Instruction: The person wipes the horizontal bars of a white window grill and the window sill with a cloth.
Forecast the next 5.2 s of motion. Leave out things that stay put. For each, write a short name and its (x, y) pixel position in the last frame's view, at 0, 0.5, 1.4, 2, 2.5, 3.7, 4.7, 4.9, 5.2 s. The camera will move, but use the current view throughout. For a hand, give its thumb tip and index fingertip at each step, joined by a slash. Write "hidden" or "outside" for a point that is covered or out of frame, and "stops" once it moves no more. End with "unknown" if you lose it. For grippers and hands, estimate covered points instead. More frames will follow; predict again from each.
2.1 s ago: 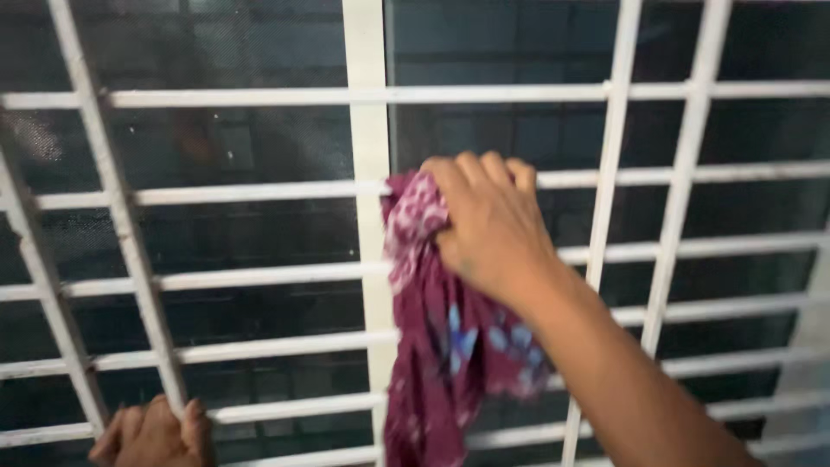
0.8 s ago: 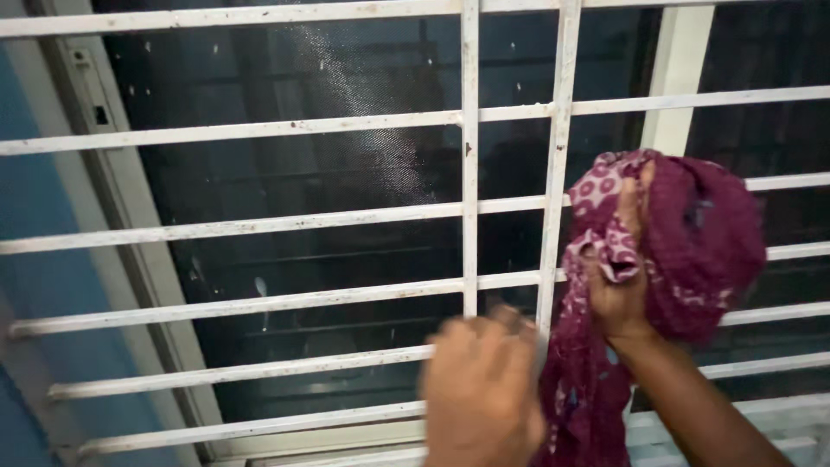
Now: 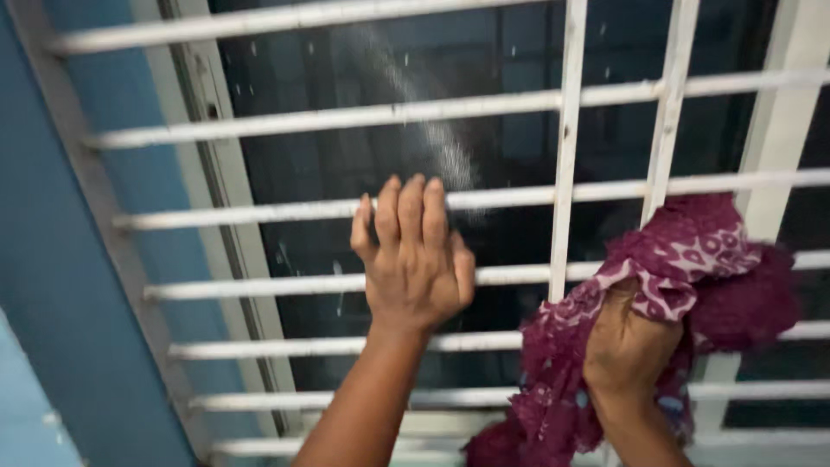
maroon patterned cloth: (642, 318) (532, 387) (468, 289) (455, 304) (436, 272) (116, 268) (193, 233) (187, 240) (220, 212)
left hand: (457, 241)/(433, 184) (454, 229)/(431, 177) (441, 252)/(406, 195) (440, 195)/(439, 167) (404, 209)/(407, 174) (22, 193)/(5, 135) (143, 156)/(122, 116) (133, 137)/(131, 112) (182, 124)/(179, 110)
right hand: (628, 277)/(616, 283) (523, 398)/(534, 395) (430, 155)/(432, 133) (467, 207)/(459, 160) (476, 231)/(443, 171) (207, 268)/(200, 209) (196, 138)/(168, 78) (184, 170)/(145, 91) (227, 136)/(200, 87)

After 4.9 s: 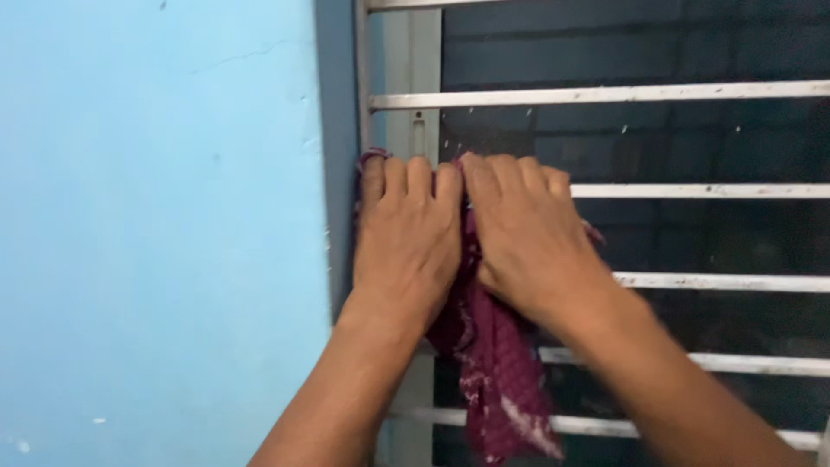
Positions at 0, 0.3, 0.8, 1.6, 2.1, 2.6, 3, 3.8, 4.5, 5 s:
maroon patterned cloth: (482, 305) (520, 280) (760, 283) (806, 210) (759, 209) (493, 218) (509, 174) (486, 131) (828, 119) outside
left hand: (443, 200)/(442, 177) (493, 191)/(491, 177) (742, 197)/(735, 189) (817, 89)/(804, 69) (755, 98)/(733, 84) (460, 100)/(453, 89) (471, 55)/outside outside outside outside
right hand: (482, 234)/(470, 159) (538, 206)/(521, 158) (795, 202)/(772, 162) outside (807, 101)/(802, 42) (492, 103)/(488, 55) (540, 60)/outside (498, 8)/outside outside outside

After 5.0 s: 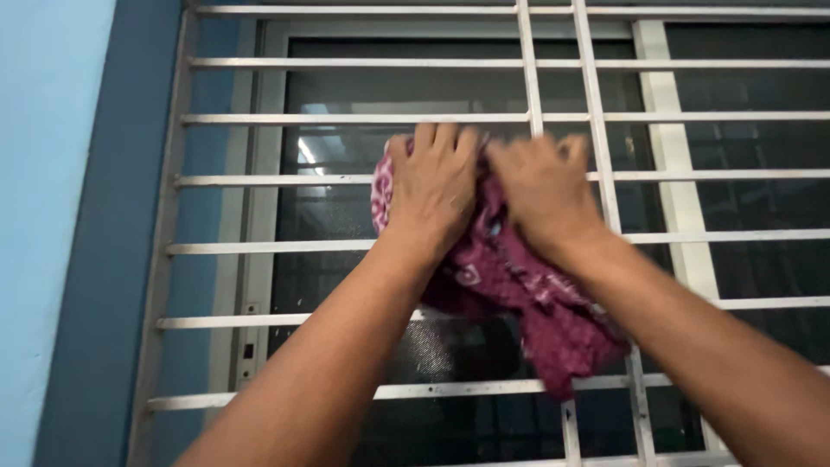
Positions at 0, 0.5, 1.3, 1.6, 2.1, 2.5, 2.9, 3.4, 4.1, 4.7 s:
maroon patterned cloth: (499, 259) (462, 260) (256, 257) (297, 205) (332, 194) (492, 189) (499, 199) (498, 262) (485, 346) outside
left hand: (467, 162)/(471, 139) (436, 171)/(438, 165) (231, 158)/(229, 147) (264, 109)/(267, 92) (303, 109)/(303, 105) (469, 108)/(465, 105) (473, 121)/(473, 114) (473, 206)/(474, 199) (459, 298)/(462, 283) outside
right hand: (516, 180)/(496, 151) (477, 183)/(468, 150) (247, 162)/(238, 134) (304, 135)/(277, 83) (346, 117)/(338, 102) (504, 112)/(495, 100) (507, 119)/(503, 91) (511, 187)/(504, 175) (503, 281)/(485, 256) outside/(488, 418)

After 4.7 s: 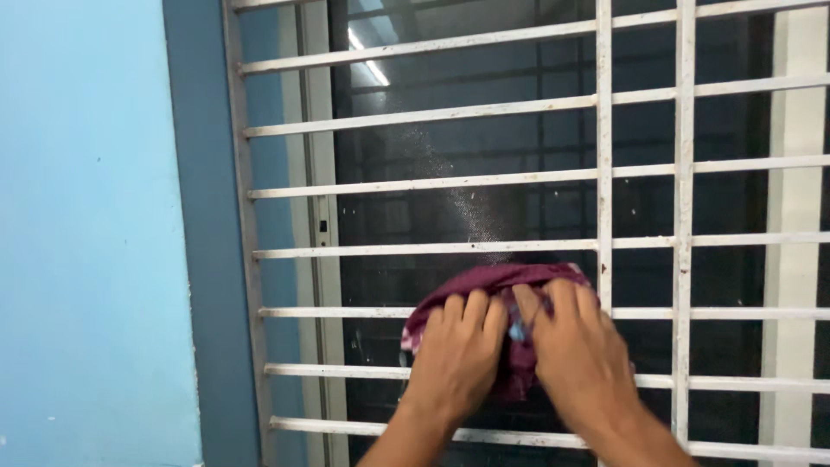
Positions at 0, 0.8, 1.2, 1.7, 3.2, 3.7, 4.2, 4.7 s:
maroon patterned cloth: (511, 318) (513, 358) (482, 359) (338, 343) (507, 380) (536, 412) (511, 463) (365, 453)
left hand: (492, 332)/(494, 320) (502, 339)/(499, 302) (464, 329)/(468, 307) (301, 323)/(302, 307) (506, 401)/(501, 360) (509, 463)/(511, 413) (522, 465)/(526, 406) (348, 455)/(355, 416)
right hand: (537, 323)/(516, 276) (543, 361)/(528, 305) (513, 352)/(494, 292) (322, 322)/(329, 285) (514, 401)/(514, 346) outside/(550, 395) outside/(543, 418) (381, 447)/(377, 396)

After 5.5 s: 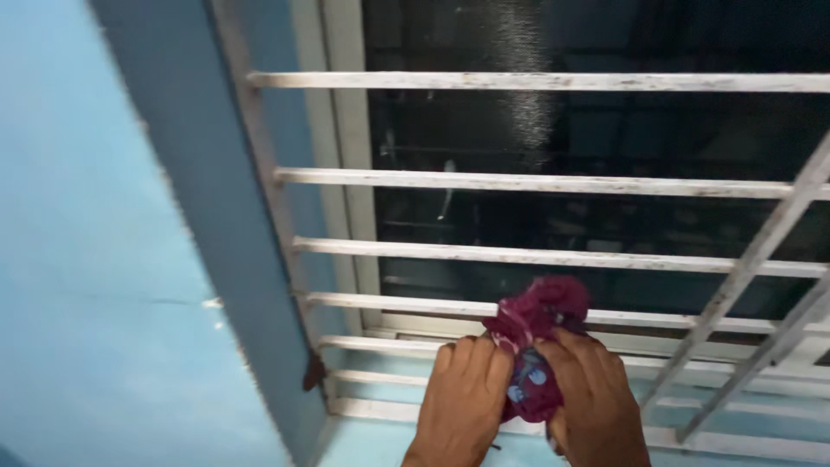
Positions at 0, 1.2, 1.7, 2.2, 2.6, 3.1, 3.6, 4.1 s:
maroon patterned cloth: (529, 350) (384, 364) (581, 386) (542, 384) (425, 400) (405, 388) (567, 418) (456, 392)
left hand: (502, 383)/(507, 350) (364, 367)/(366, 323) (599, 400)/(588, 347) (536, 394)/(540, 337) (408, 411)/(408, 382) (391, 393)/(388, 346) (580, 397)/(574, 367) (418, 386)/(423, 365)
right hand: (561, 408)/(547, 343) (399, 399)/(374, 305) (585, 425)/(599, 334) (557, 426)/(560, 349) (431, 411)/(428, 386) (411, 409)/(406, 344) (597, 410)/(597, 382) (439, 389)/(443, 358)

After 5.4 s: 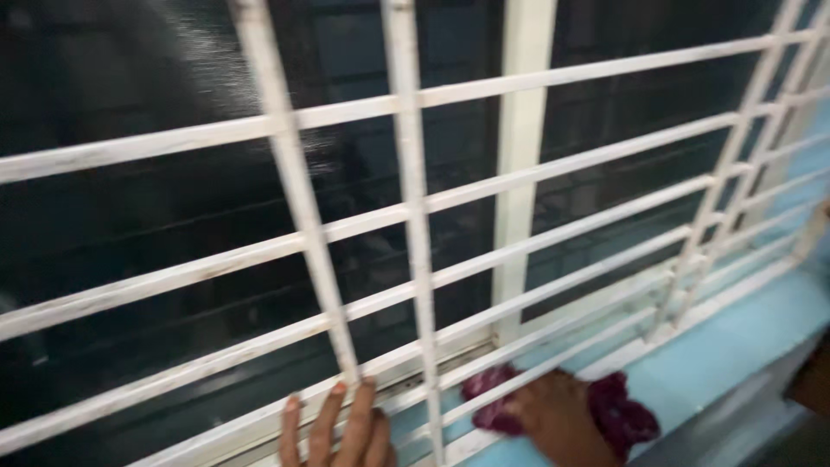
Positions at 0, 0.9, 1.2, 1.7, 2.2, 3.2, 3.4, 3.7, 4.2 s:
maroon patterned cloth: (571, 405) (637, 375) (649, 367) (705, 336) (743, 308) (774, 269) (782, 269) (807, 271) (743, 318)
left hand: (380, 423)/(374, 422) (566, 454)/(560, 398) (624, 425)/(620, 378) (688, 394)/(691, 361) (711, 372)/(706, 346) (689, 380)/(687, 367) (688, 381)/(684, 367) (704, 394)/(689, 369) (725, 375)/(709, 348)
right hand: (510, 416)/(509, 380) (615, 391)/(618, 354) (643, 377)/(659, 352) (713, 347)/(715, 315) (745, 313)/(751, 284) (762, 255)/(766, 250) (774, 260)/(770, 253) (794, 267)/(820, 262) (718, 290)/(710, 282)

